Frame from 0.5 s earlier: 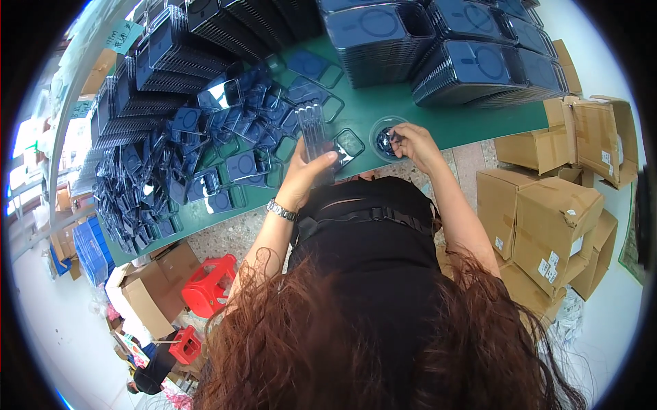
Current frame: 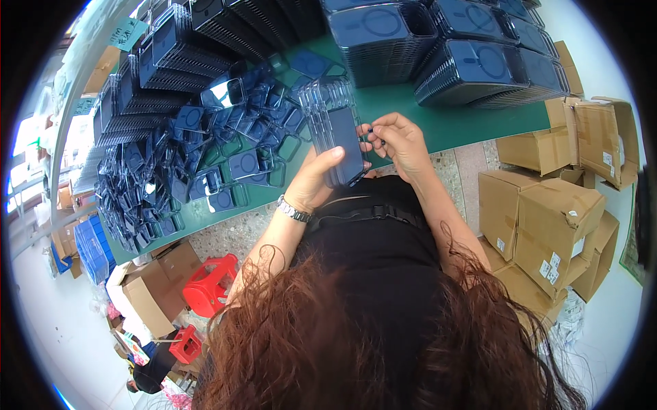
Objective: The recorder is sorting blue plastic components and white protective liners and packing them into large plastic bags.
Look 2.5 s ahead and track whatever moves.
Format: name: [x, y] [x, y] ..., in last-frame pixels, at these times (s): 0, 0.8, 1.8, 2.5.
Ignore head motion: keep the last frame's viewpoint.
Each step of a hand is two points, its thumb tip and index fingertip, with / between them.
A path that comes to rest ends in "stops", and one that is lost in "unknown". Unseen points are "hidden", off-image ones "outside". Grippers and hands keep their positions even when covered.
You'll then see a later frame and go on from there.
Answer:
stack of translucent blue phone cases: [334, 133] [326, 139] [320, 137] [328, 142]
left hand: [343, 147]/[357, 122] [332, 149]/[347, 131] [345, 157]/[340, 128] [365, 176]/[342, 135]
right hand: [377, 128]/[375, 127] [365, 140]/[360, 131] [355, 147]/[359, 145] [353, 145]/[356, 148]

